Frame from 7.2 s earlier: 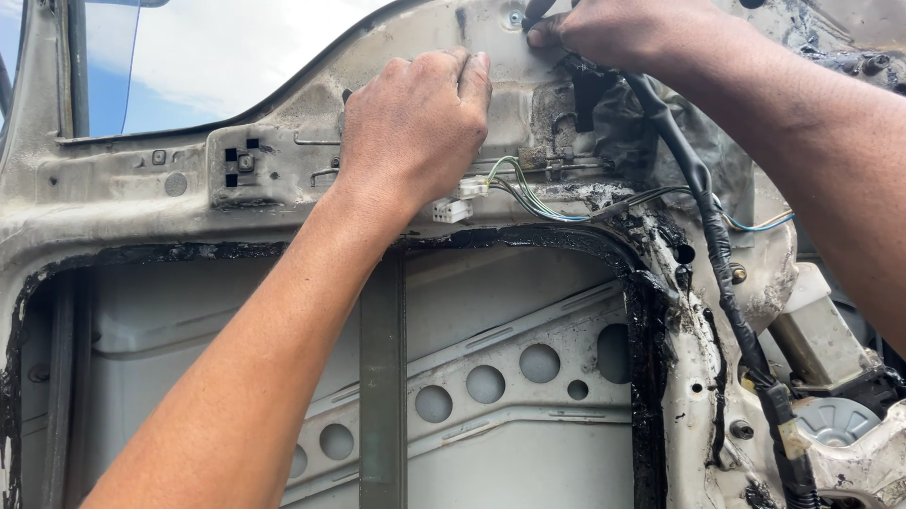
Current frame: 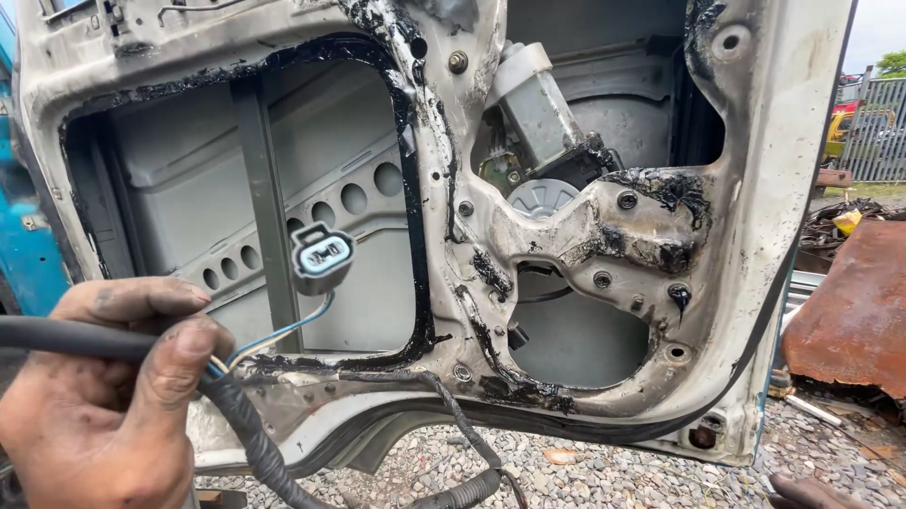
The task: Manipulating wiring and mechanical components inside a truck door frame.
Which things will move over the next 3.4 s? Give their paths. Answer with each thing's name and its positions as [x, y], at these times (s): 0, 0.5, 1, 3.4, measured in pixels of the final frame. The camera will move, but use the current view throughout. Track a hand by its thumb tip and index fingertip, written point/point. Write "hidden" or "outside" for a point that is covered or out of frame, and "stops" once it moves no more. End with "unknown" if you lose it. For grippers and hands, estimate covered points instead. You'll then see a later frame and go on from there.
black wrapped wiring harness with connectors: [262, 452] [525, 489] outside [442, 244]
left hand: [207, 315]/[185, 305] outside outside unknown
right hand: [728, 507]/[721, 464] outside/[535, 464] outside [547, 272]/[517, 212]

